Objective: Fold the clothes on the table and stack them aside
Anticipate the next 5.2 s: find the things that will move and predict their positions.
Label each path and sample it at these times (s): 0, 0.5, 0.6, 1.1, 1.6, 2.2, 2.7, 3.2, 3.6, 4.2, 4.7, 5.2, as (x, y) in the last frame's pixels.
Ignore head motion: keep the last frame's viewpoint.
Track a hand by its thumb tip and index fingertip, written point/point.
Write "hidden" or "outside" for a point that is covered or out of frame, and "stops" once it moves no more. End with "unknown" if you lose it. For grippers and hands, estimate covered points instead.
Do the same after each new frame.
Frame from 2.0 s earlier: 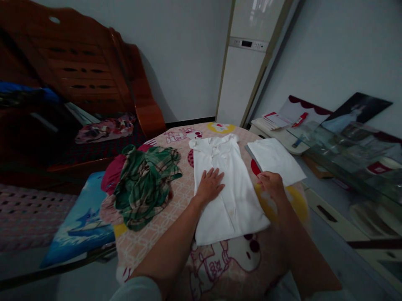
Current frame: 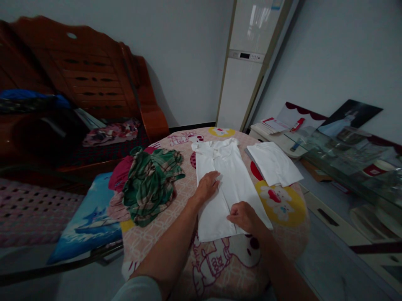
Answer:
white sleeveless garment: (227, 186) (224, 187) (224, 187) (224, 187) (224, 189) (226, 188) (227, 186) (227, 185) (226, 184) (227, 184) (228, 171) (224, 166)
left hand: (218, 182)/(221, 174) (216, 181)/(217, 172) (215, 181)/(217, 173) (214, 180)/(218, 172) (221, 185)/(222, 175) (221, 186)/(223, 176) (224, 188)/(223, 174) (225, 203)/(224, 185) (231, 235)/(230, 209) (219, 232)/(233, 221) (208, 192)/(223, 192) (208, 197)/(219, 186)
right hand: (230, 217)/(232, 221) (223, 175)/(222, 180) (222, 168)/(219, 171) (213, 157)/(212, 157) (218, 159)/(215, 158) (228, 157)/(226, 157) (237, 170)/(233, 165) (243, 189)/(239, 180) (246, 220)/(238, 209) (251, 226)/(238, 217) (255, 186)/(247, 180) (242, 194)/(233, 185)

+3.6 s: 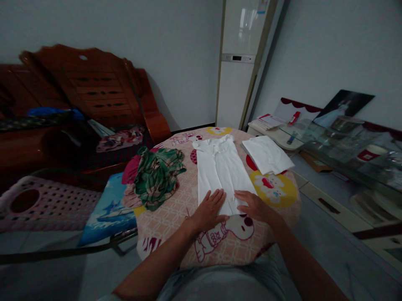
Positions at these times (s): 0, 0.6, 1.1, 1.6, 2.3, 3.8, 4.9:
white sleeveless garment: (222, 174) (222, 174) (222, 162) (220, 159) (218, 179) (214, 193) (214, 189)
left hand: (227, 217)/(227, 195) (217, 215)/(229, 205) (205, 181)/(218, 181) (206, 187)/(216, 177) (200, 210)/(213, 212) (190, 153)/(190, 156) (185, 155)/(185, 154)
right hand: (241, 205)/(233, 195) (246, 209)/(234, 202) (248, 174)/(241, 170) (237, 183)/(229, 176) (240, 204)/(237, 208) (219, 158)/(215, 155) (209, 167)/(204, 163)

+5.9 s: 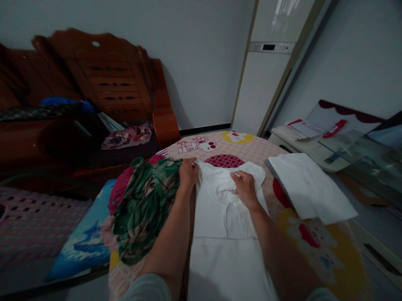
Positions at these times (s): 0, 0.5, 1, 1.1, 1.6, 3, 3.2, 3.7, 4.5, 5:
left hand: (195, 167)/(196, 158) (192, 167)/(194, 162) (200, 172)/(206, 166) (199, 173)/(206, 163) (200, 170)/(202, 158) (221, 178)/(226, 177) (220, 176)/(223, 175) (221, 176)/(223, 176) (226, 182)/(229, 181) (229, 183)/(236, 180)
right hand: (232, 173)/(231, 180) (237, 179)/(235, 182) (237, 180)/(235, 182) (236, 179)/(233, 181) (230, 180)/(228, 174) (232, 194)/(234, 198) (238, 201)/(237, 205) (234, 211)/(234, 207) (232, 204)/(237, 210) (238, 194)/(238, 197)

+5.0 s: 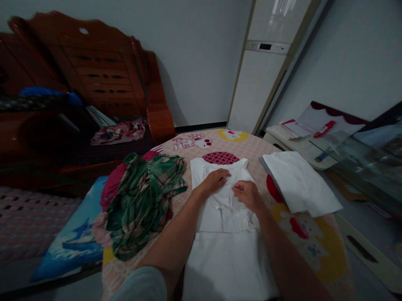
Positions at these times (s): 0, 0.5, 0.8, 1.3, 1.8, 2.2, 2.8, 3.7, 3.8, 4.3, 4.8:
left hand: (224, 180)/(231, 176) (225, 180)/(232, 181) (223, 182)/(233, 181) (230, 187)/(237, 181) (231, 181)/(232, 175) (230, 172)/(234, 177) (216, 175)/(217, 176) (217, 175)/(216, 179) (217, 175)/(217, 178) (216, 176)/(217, 174) (211, 176)/(213, 170)
right hand: (233, 190)/(233, 193) (228, 196)/(226, 196) (226, 198)/(225, 196) (226, 201)/(225, 196) (253, 188)/(256, 190) (246, 176)/(239, 173) (253, 178)/(252, 177) (247, 157)/(244, 158) (246, 156)/(244, 156) (248, 163)/(246, 160) (230, 188)/(228, 179)

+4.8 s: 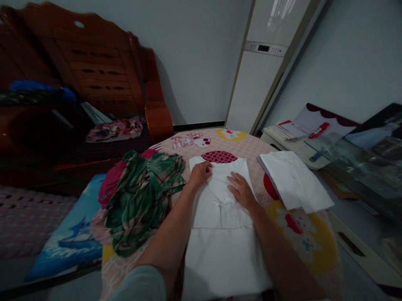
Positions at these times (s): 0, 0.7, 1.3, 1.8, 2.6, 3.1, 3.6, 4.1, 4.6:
white sleeveless garment: (224, 222) (224, 220) (228, 217) (228, 218) (228, 199) (224, 189) (222, 189) (223, 191) (224, 192)
left hand: (209, 174)/(212, 168) (209, 158)/(210, 152) (211, 239)/(215, 225) (209, 239)/(213, 229) (205, 179)/(208, 176) (203, 165)/(206, 158) (216, 185)/(218, 175) (189, 202)/(190, 197) (197, 214)/(194, 197)
right hand: (228, 186)/(226, 178) (220, 197)/(221, 178) (247, 231)/(241, 220) (250, 233)/(250, 229) (247, 176)/(242, 172) (238, 163)/(233, 161) (231, 184)/(230, 173) (257, 200)/(257, 202) (255, 203)/(258, 208)

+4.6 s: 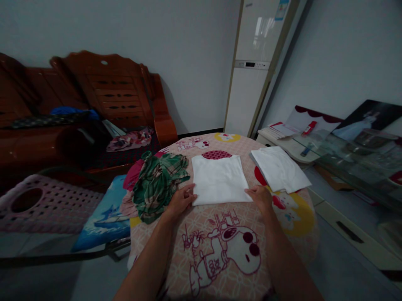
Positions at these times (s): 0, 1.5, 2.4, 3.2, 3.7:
left hand: (198, 195)/(196, 186) (197, 198)/(198, 195) (214, 192)/(216, 179) (212, 192)/(214, 181) (207, 208)/(212, 194)
right hand: (246, 189)/(250, 193) (248, 193)/(246, 189) (226, 195)/(224, 183) (226, 195)/(224, 183) (239, 204)/(231, 194)

